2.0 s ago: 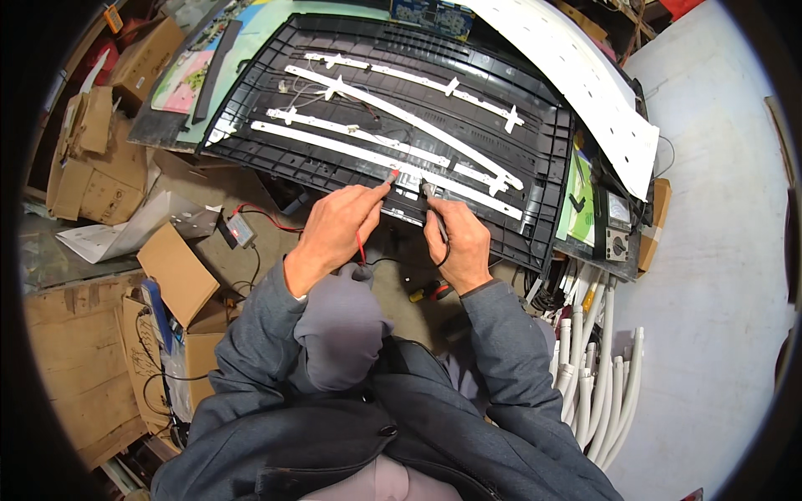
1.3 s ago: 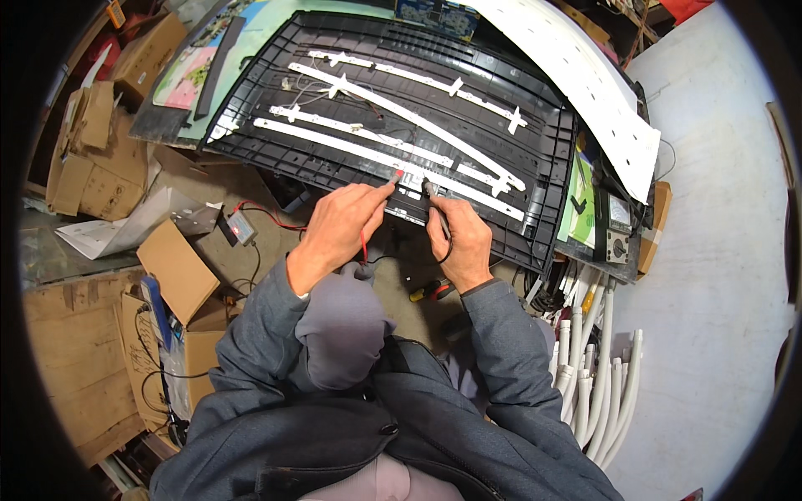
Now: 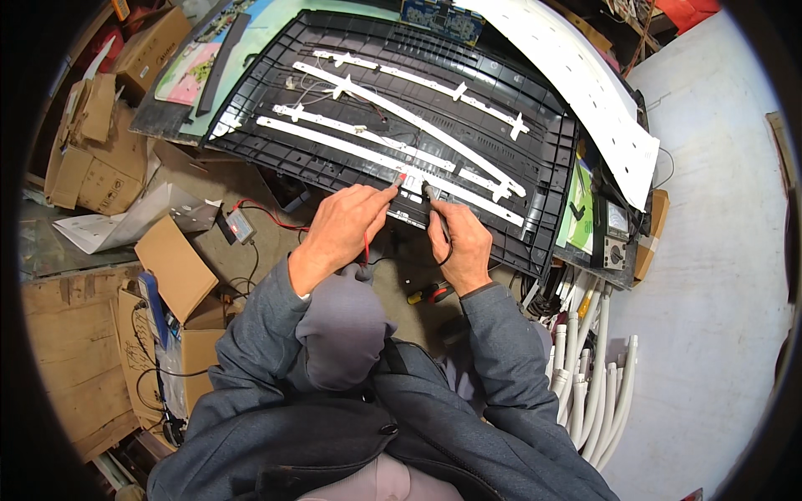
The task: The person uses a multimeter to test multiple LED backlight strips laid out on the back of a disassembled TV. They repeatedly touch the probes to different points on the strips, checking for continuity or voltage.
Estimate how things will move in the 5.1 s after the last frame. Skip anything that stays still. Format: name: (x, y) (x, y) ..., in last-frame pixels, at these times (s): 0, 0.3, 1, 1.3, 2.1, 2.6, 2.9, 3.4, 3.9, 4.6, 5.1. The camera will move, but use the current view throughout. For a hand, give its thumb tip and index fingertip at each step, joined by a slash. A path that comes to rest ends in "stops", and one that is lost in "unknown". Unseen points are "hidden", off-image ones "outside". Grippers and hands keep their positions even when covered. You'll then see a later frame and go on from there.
red-tipped test probe: (397, 184) (396, 185) (399, 186) (400, 184) (399, 185) (398, 183) (399, 180) (405, 196) (474, 191) (527, 198) (468, 195)
black-tipped test probe: (431, 195) (431, 196) (437, 197) (438, 196) (437, 198) (431, 194) (439, 195) (481, 183) (492, 184) (515, 199) (498, 192)
left hand: (382, 210)/(393, 188) (381, 211)/(393, 187) (392, 214)/(400, 190) (395, 212)/(399, 188) (396, 212)/(401, 191) (384, 211)/(394, 189) (383, 209)/(395, 185) (403, 237)/(415, 207) (467, 242)/(486, 209) (518, 245)/(531, 219) (468, 227)/(475, 205)
right hand: (433, 216)/(435, 203) (432, 216)/(435, 205) (443, 214)/(444, 203) (446, 214)/(445, 200) (448, 214)/(447, 202) (435, 216)/(437, 203) (439, 217)/(442, 204) (480, 205)/(483, 191) (494, 213)/(495, 196) (509, 231)/(517, 213) (496, 219)/(500, 197)

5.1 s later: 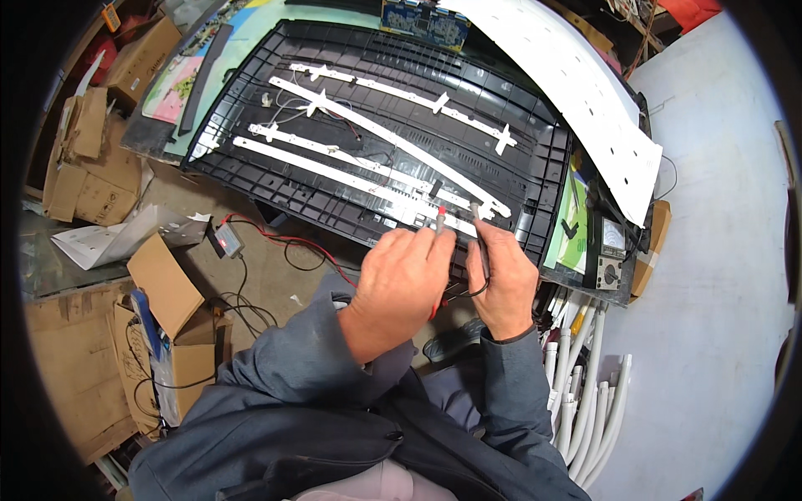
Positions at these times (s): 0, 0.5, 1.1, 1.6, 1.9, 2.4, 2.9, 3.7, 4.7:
red-tipped test probe: (440, 223) (403, 195) (411, 199) (411, 200) (411, 201) (412, 200) (419, 201) (415, 194) (454, 217)
black-tipped test probe: (476, 217) (442, 209) (434, 209) (433, 210) (433, 210) (434, 209) (440, 208) (439, 208) (477, 231)
left hand: (440, 257)/(446, 234) (399, 227)/(408, 201) (401, 231)/(413, 204) (401, 233)/(413, 205) (400, 234)/(412, 206) (401, 233)/(414, 207) (411, 235)/(417, 214) (404, 231)/(418, 203) (433, 247)/(455, 221)
right hand: (474, 246)/(478, 223) (442, 240)/(444, 220) (437, 238)/(435, 216) (435, 238)/(434, 217) (435, 238)/(434, 217) (436, 237)/(435, 217) (446, 234)/(444, 215) (440, 241)/(441, 218) (470, 260)/(476, 239)

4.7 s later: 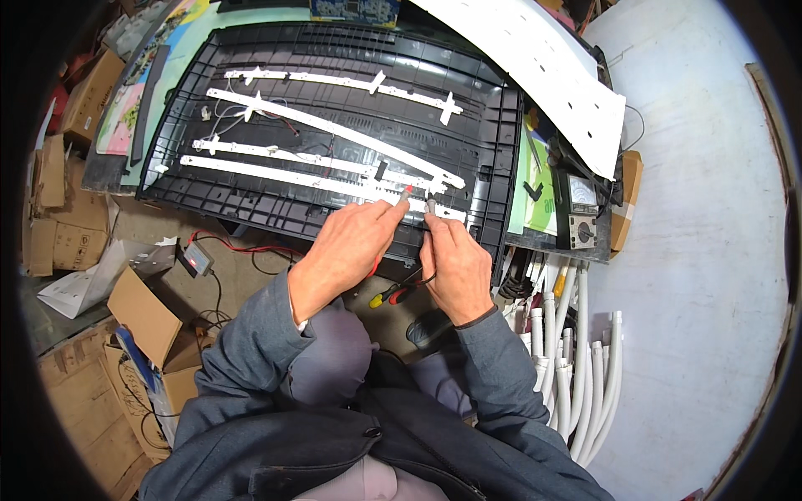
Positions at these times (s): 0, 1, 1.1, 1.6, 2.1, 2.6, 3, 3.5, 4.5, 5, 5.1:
red-tipped test probe: (405, 197) (405, 197) (405, 197) (405, 197) (407, 198) (415, 194) (412, 196) (409, 197) (302, 181) (306, 179) (308, 179)
black-tipped test probe: (431, 208) (430, 205) (430, 205) (429, 206) (428, 210) (435, 205) (435, 206) (433, 203) (336, 191) stops
left hand: (388, 232)/(406, 201) (389, 231)/(407, 201) (389, 231)/(407, 201) (388, 231)/(406, 205) (393, 234)/(406, 206) (404, 227)/(410, 205) (402, 232)/(408, 211) (397, 229)/(409, 202) (306, 204)/(301, 187) (307, 206)/(307, 187) (308, 207)/(308, 187)
right hand: (429, 239)/(430, 217) (429, 236)/(428, 214) (429, 236)/(428, 214) (428, 239)/(429, 215) (431, 235)/(430, 214) (440, 229)/(438, 210) (441, 232)/(439, 212) (436, 229)/(435, 210) (342, 216)/(337, 196) stops

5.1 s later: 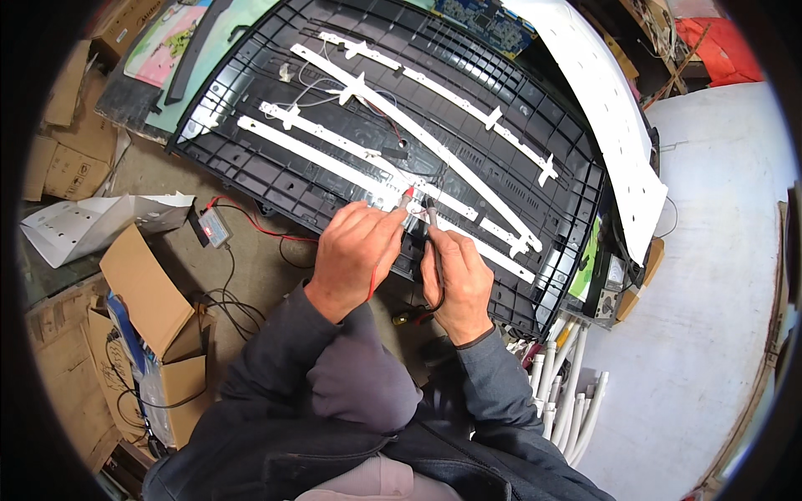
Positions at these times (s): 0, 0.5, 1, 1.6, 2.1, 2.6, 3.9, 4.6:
red-tipped test probe: (405, 202) (403, 203) (403, 203) (410, 206) (411, 206) (399, 205) (354, 178) (352, 180)
black-tipped test probe: (432, 218) (432, 216) (431, 217) (440, 218) (445, 220) (437, 220) (385, 188) (381, 189)
left hand: (395, 231)/(405, 211) (393, 232)/(403, 213) (394, 232)/(404, 213) (411, 239)/(412, 215) (414, 238)/(415, 216) (394, 235)/(398, 212) (353, 209)/(357, 185) (355, 209)/(357, 187)
right hand: (429, 249)/(434, 228) (429, 247)/(434, 225) (430, 248)/(434, 226) (443, 243)/(445, 227) (448, 242)/(450, 228) (437, 245)/(440, 227) (389, 218)/(389, 195) (389, 215)/(387, 195)

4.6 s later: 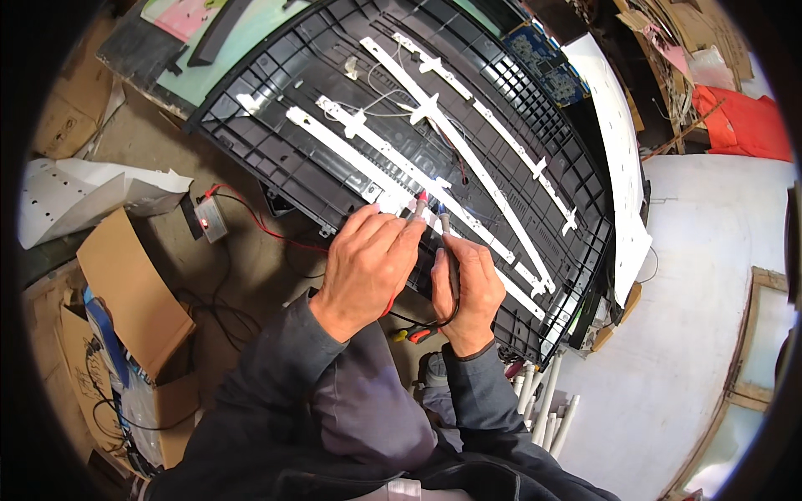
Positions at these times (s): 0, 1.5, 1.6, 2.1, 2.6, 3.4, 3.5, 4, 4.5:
red-tipped test probe: (419, 210) (371, 167) (371, 167) (373, 167) (374, 168) (380, 172) (377, 171) (361, 158) (320, 122)
black-tipped test probe: (445, 225) (403, 182) (403, 182) (401, 182) (402, 182) (410, 185) (409, 185) (404, 201) (365, 154)
left hand: (415, 241)/(425, 221) (365, 200)/(373, 174) (366, 201)/(373, 175) unknown
right hand: (447, 252)/(452, 234) (402, 219)/(407, 194) (401, 219)/(406, 194) (402, 218)/(405, 194) (406, 218)/(408, 195) (413, 218)/(415, 196) (412, 223)/(416, 198) (408, 256)/(410, 216) (375, 195)/(367, 170)

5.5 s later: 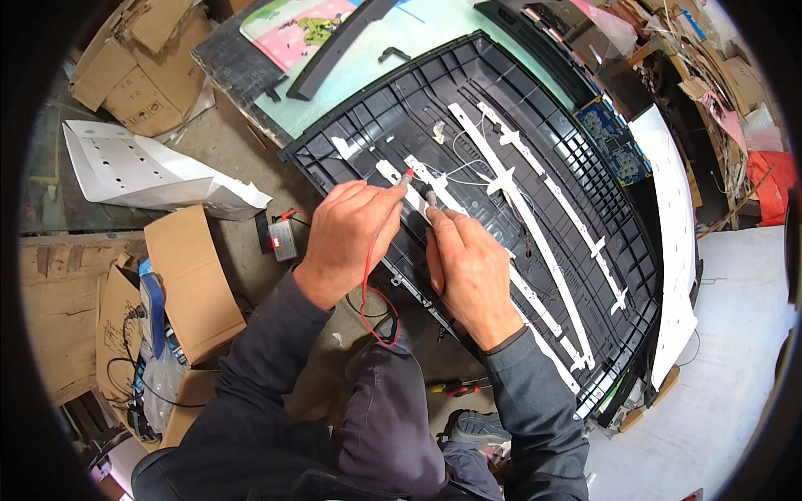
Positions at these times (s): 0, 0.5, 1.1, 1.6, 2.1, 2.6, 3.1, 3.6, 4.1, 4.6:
black-tipped test probe: (431, 200) (430, 198) (431, 199) (430, 200) (431, 199) (434, 201) (431, 200) (439, 211) (555, 209) (553, 213)
right hand: (434, 245)/(433, 210) (432, 243)/(430, 207) (434, 239)/(429, 211) (433, 244)/(432, 211) (434, 243)/(432, 207) (443, 243)/(436, 209) (438, 238)/(432, 211) (442, 256)/(437, 225) (535, 238)/(540, 231) (535, 251)/(539, 238)

